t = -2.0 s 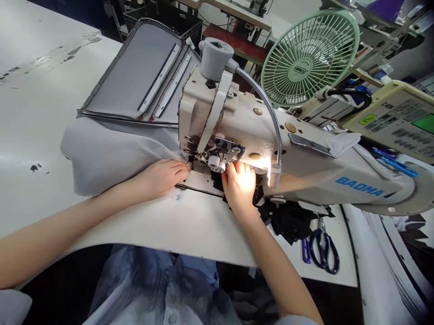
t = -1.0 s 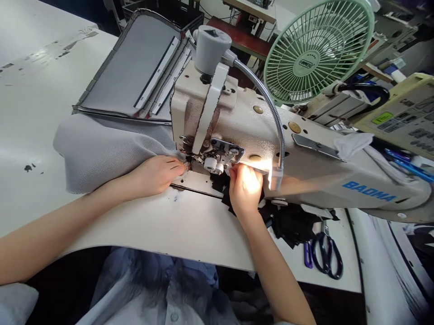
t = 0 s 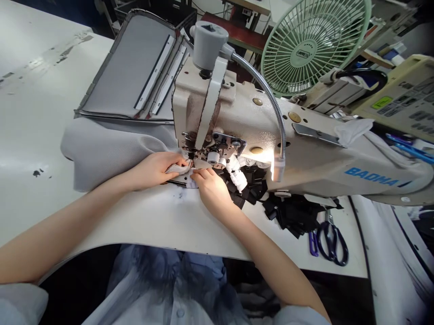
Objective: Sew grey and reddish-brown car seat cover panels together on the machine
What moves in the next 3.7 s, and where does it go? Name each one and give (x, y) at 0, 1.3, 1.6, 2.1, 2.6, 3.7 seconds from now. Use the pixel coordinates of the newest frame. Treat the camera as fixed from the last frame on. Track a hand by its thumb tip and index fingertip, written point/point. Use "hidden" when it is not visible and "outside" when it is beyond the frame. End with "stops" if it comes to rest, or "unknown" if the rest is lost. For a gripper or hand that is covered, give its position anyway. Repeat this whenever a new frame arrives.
small white label: (191, 178) (185, 178) (185, 179) (187, 174) (186, 173) (186, 167)
left hand: (179, 172)/(184, 168) (182, 174)/(188, 171) (178, 173)/(184, 177) (176, 173)/(185, 175) (175, 175)/(185, 170) (178, 168)/(187, 164)
right hand: (199, 181)/(192, 179) (188, 180)/(191, 170) (189, 180)/(192, 171) (194, 176)/(190, 174) (195, 176)/(187, 170) (197, 173)/(190, 163)

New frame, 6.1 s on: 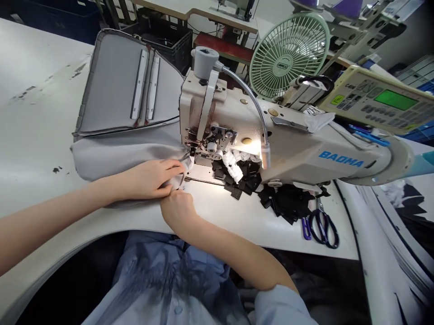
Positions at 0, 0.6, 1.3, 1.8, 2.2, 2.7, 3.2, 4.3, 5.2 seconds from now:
grey and reddish-brown car seat cover: (125, 125) (126, 127) (125, 123) (127, 123) (134, 119) (132, 119) stops
left hand: (173, 183)/(187, 173) (155, 183)/(182, 164) (168, 168)/(179, 157) (171, 165)/(182, 157) (178, 168)/(189, 163) (186, 170)/(182, 176) (176, 171)/(187, 167) (176, 172)/(183, 173) (181, 171)/(184, 173)

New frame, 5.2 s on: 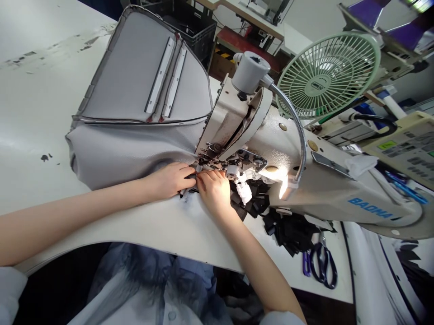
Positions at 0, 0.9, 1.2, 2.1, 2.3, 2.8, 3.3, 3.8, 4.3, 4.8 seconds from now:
grey and reddish-brown car seat cover: (139, 116) (142, 110) (139, 113) (137, 116) (136, 115) (136, 115) (136, 116) (138, 112) (142, 106) (143, 103)
left hand: (186, 182)/(190, 184) (194, 180)/(188, 183) (189, 179)/(191, 181) (189, 183)/(190, 187) (189, 184)/(191, 187) (190, 182)/(192, 186) (190, 182)/(192, 185) (190, 178)/(191, 182) (195, 169)/(196, 170) (196, 169)/(197, 171)
right hand: (199, 176)/(198, 178) (203, 175)/(198, 172) (204, 178)/(200, 178) (206, 179)/(203, 178) (202, 175)/(204, 177) (204, 174)/(204, 177) (200, 176)/(200, 178) (198, 180)/(197, 178) (201, 178)/(201, 168) (202, 178)/(201, 169)

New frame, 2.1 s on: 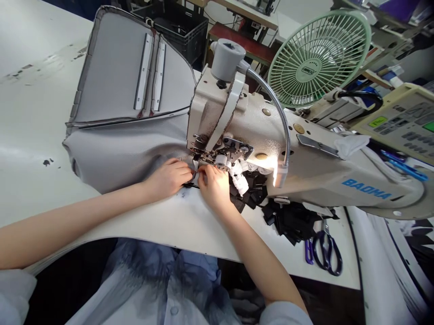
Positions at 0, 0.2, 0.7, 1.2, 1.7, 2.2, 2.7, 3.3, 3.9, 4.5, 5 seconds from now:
grey and reddish-brown car seat cover: (128, 115) (126, 114) (127, 115) (127, 115) (129, 111) (133, 106) (134, 103) (97, 107) outside outside outside
left hand: (185, 178)/(186, 182) (185, 179)/(187, 182) (186, 177)/(188, 181) (185, 176)/(188, 179) (185, 173)/(187, 177) (190, 163)/(191, 166) (191, 164)/(193, 166) (145, 164)/(155, 166) outside outside unknown
right hand: (201, 173)/(199, 173) (198, 170)/(200, 171) (199, 168)/(200, 172) (195, 170)/(196, 173) (194, 175)/(193, 173) (197, 172)/(197, 163) (198, 172)/(196, 164) (194, 176)/(189, 171) (144, 132)/(151, 139) (144, 147)/(149, 153) (50, 204)/(72, 181)

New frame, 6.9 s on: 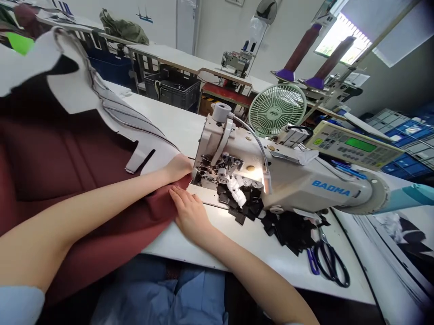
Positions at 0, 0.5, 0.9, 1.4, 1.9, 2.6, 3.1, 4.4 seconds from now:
grey and reddish-brown car seat cover: (78, 172) (109, 171) (111, 175) (91, 185) (87, 182) (98, 180) (113, 172) (124, 164)
small black fabric tab: hidden hidden (242, 219) (218, 217) (182, 191) (189, 183) (196, 178) hidden
left hand: (188, 164)/(184, 170) (178, 191)/(181, 175) (183, 192)/(186, 189) (183, 199)/(188, 190) (183, 194)/(186, 188) (189, 185)/(190, 182) (196, 180)/(194, 177) (192, 195)/(196, 185)
right hand: (178, 210)/(171, 192) (203, 224)/(199, 210) (248, 224)/(246, 226) (224, 217)/(222, 217) (189, 191)/(191, 195) (186, 204)/(186, 206) (194, 197)/(192, 199) (196, 195)/(193, 193)

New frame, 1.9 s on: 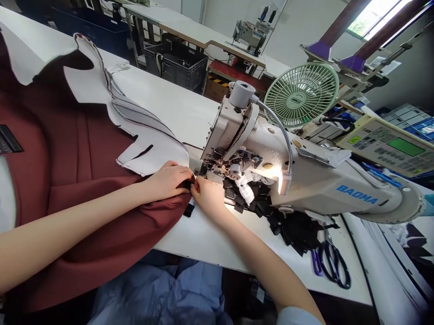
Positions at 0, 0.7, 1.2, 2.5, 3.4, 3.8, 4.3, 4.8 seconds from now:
grey and reddish-brown car seat cover: (81, 172) (94, 170) (111, 161) (123, 153) (121, 151) (145, 170) (167, 200) (147, 188)
small black fabric tab: (187, 184) (195, 176) (202, 171) hidden hidden hidden hidden hidden
left hand: (188, 188)/(192, 181) (195, 178)/(196, 175) (202, 173)/(200, 170) (199, 191)/(203, 179) (199, 186)/(195, 186) (194, 183)/(186, 185) unknown
right hand: (194, 185)/(196, 189) (191, 199)/(190, 201) (199, 192)/(198, 194) (202, 190)/(198, 188) (202, 186)/(201, 188) (194, 187)/(190, 184) (204, 205)/(197, 201) (306, 247)/(302, 244)

